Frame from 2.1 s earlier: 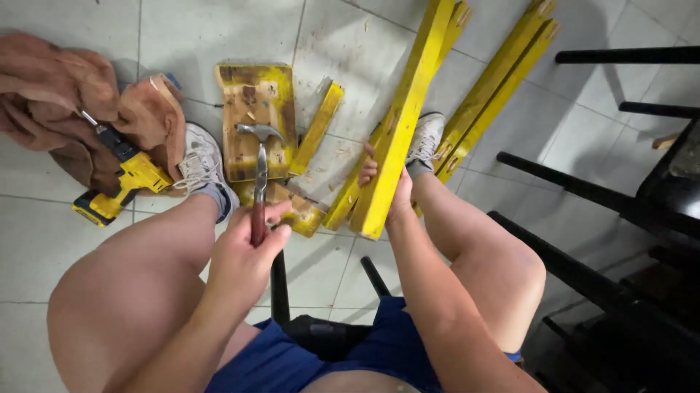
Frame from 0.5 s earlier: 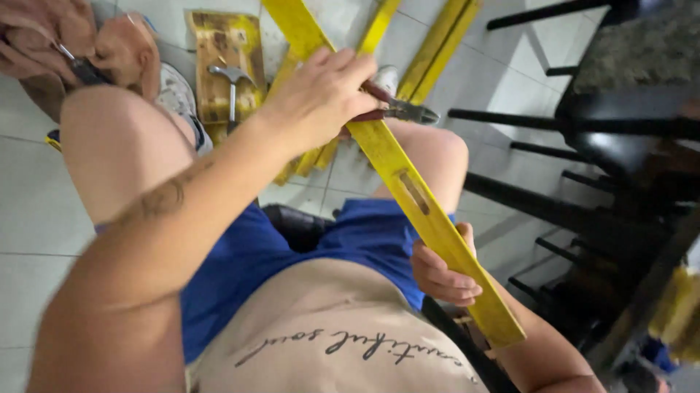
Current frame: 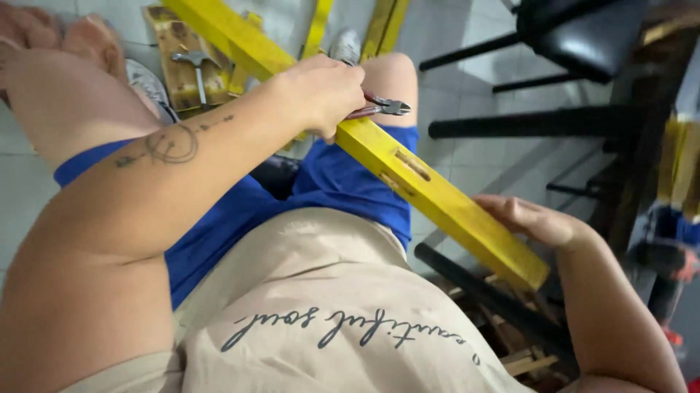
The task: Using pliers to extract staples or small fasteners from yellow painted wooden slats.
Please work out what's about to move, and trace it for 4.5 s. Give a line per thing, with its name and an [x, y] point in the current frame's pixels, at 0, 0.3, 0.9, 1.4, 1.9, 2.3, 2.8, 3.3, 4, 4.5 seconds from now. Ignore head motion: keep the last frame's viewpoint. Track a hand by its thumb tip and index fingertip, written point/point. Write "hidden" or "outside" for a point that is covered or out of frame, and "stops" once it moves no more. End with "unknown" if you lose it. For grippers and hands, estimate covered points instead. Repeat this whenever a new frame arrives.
red-handled cutting pliers: [370, 106] [398, 135] [374, 197] [381, 197] [385, 199] [377, 193] [382, 190] [375, 194] [404, 125] [338, 136]
long yellow wooden slat: [323, 111] [340, 118] [346, 134] [351, 132] [334, 139] [317, 130] [310, 122] [298, 125] [335, 146] [345, 160]
left hand: [329, 136]/[340, 113] [358, 160]/[374, 134] [357, 199]/[354, 194] [361, 202]/[351, 197] [378, 213]/[367, 194] [371, 198]/[358, 185] [373, 182]/[364, 180] [365, 185]/[355, 183] [406, 192]/[376, 218] [323, 166]/[336, 219]
right hand: [509, 202]/[460, 206] [436, 248]/[449, 222] [403, 262]/[422, 229] [405, 264]/[423, 231] [405, 255]/[421, 221] [402, 249]/[412, 216] [399, 241]/[408, 216] [399, 242]/[410, 220] [411, 248]/[415, 229] [404, 245]/[414, 228]

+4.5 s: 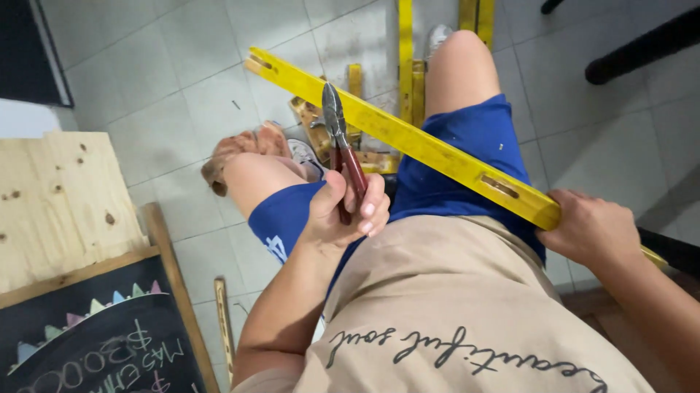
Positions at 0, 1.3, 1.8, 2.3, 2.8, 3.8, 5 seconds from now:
red-handled cutting pliers: [341, 147] [462, 182] [462, 185] [451, 190] [444, 197] [445, 197] [440, 173]
long yellow wooden slat: [437, 155] [419, 143] [418, 145] [403, 155] [413, 174] [401, 158] [442, 116]
left hand: [332, 175]/[367, 214] [440, 182]/[430, 184] [452, 201]/[434, 191] [445, 203]/[426, 195] [441, 212]/[417, 213] [424, 203]/[413, 205] [439, 188]/[412, 190]
right hand: [535, 230]/[549, 206] [527, 240]/[541, 206] [533, 241]/[543, 206] [530, 236]/[536, 202] [535, 231]/[539, 196] [529, 235]/[535, 205] [516, 246]/[538, 235]

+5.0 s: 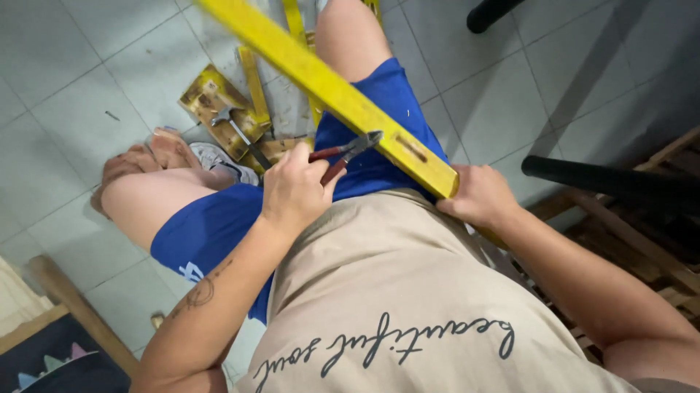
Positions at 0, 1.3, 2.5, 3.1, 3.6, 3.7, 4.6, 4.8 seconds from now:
red-handled cutting pliers: [343, 154] [389, 145] [348, 128] [364, 122] [371, 121] [372, 123] [366, 156] [380, 152]
long yellow wooden slat: [334, 93] [318, 126] [336, 136] [339, 133] [335, 131] [334, 133] [326, 130] [325, 124]
left hand: [346, 169]/[321, 178] [382, 166]/[379, 153] [338, 125]/[337, 116] [340, 108]/[345, 106] [356, 100]/[353, 103] [363, 101]/[354, 104] [358, 174]/[341, 176] [367, 169]/[355, 169]
right hand: [431, 206]/[447, 189] [699, 104]/[697, 93] [436, 186]/[442, 155] [433, 183]/[439, 156] [435, 183]/[439, 157] [434, 185]/[439, 158] [429, 190]/[434, 159] [430, 190]/[435, 160]

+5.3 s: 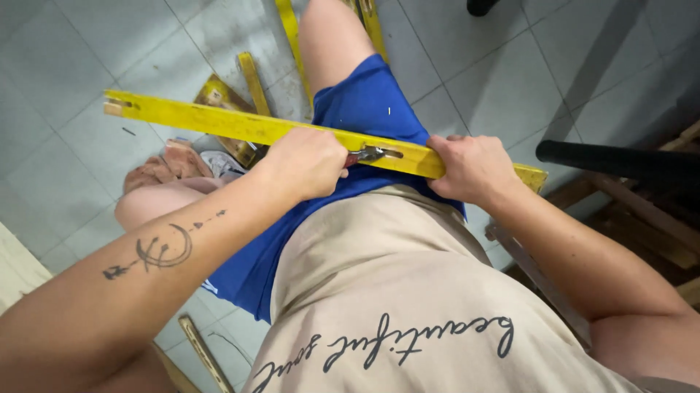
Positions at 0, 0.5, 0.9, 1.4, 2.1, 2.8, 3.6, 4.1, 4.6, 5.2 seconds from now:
red-handled cutting pliers: [353, 157] [351, 152] [352, 140] [351, 141] [350, 144] [355, 142] [343, 168] [362, 172] [348, 167] [352, 159]
long yellow wooden slat: [323, 136] [307, 132] [298, 125] [298, 128] [305, 134] [320, 134] [317, 139] [318, 137] [314, 133] [308, 127]
left hand: [341, 168]/[331, 169] [335, 153]/[320, 150] [348, 162]/[338, 112] [355, 157]/[328, 118] [347, 168]/[337, 135] [356, 163]/[342, 131] [332, 187]/[315, 166] [355, 196]/[337, 178] [327, 171]/[326, 167] [331, 162]/[332, 150]

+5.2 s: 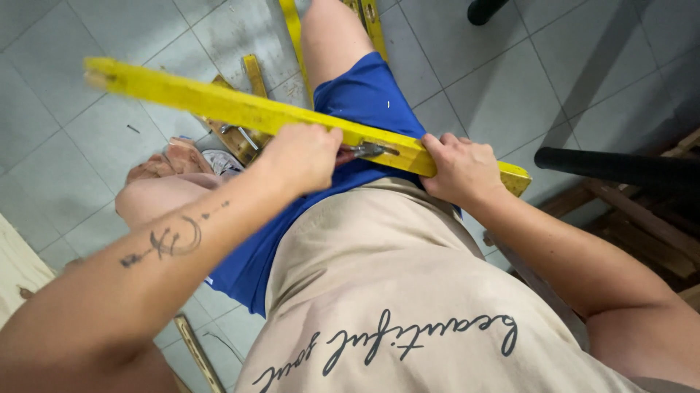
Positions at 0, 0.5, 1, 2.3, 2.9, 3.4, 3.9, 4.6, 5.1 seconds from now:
red-handled cutting pliers: [350, 153] [350, 168] [355, 162] [305, 148] [248, 167] [282, 146] [275, 151] [272, 178] [297, 170]
long yellow wooden slat: [308, 122] [310, 127] [329, 97] outside [423, 34] [394, 149] [396, 152] [426, 158] [436, 159]
left hand: [330, 156]/[331, 144] [328, 178]/[324, 167] [333, 166]/[331, 161] [325, 174]/[286, 157] [232, 182]/[232, 173] [254, 150]/[256, 142] [246, 146]/[246, 143] [266, 194]/[256, 194] [289, 183]/[279, 183]
right hand: [423, 178]/[426, 148] [423, 191]/[432, 159] [401, 199]/[416, 176] [289, 110]/[305, 66] [411, 45]/[384, 49] [434, 154]/[422, 176] [395, 174]/[398, 135] [388, 180]/[386, 145] [388, 181]/[389, 150]

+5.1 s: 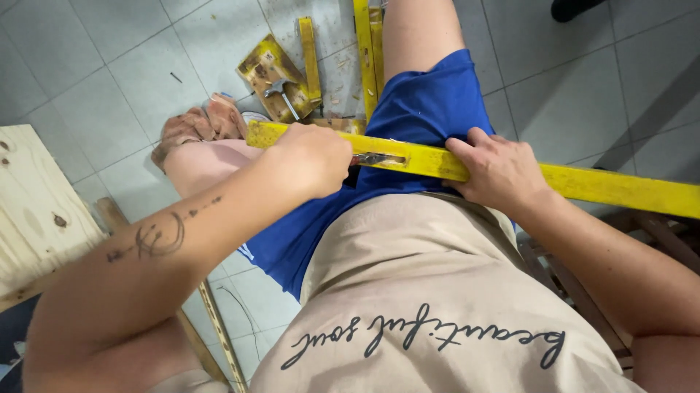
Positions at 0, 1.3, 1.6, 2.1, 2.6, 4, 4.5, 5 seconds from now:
red-handled cutting pliers: [357, 159] [346, 180] [350, 183] [352, 182] [357, 178] [341, 152] [341, 145] [347, 141]
long yellow wooden slat: [503, 172] [516, 161] [519, 153] [527, 147] [540, 142] [498, 177] [499, 173] [495, 170]
left hand: [347, 172]/[335, 169] [345, 201]/[344, 153] [350, 202]/[353, 152] [355, 200]/[352, 154] [360, 194]/[351, 153] [317, 157]/[313, 147] [315, 140]/[312, 139] [326, 118]/[322, 117]
right hand: [445, 185]/[453, 153] [488, 182]/[523, 158] [492, 178]/[523, 151] [492, 174]/[523, 143] [493, 173]/[525, 139] [468, 198]/[502, 174] [468, 198]/[497, 177] [477, 197]/[494, 180]

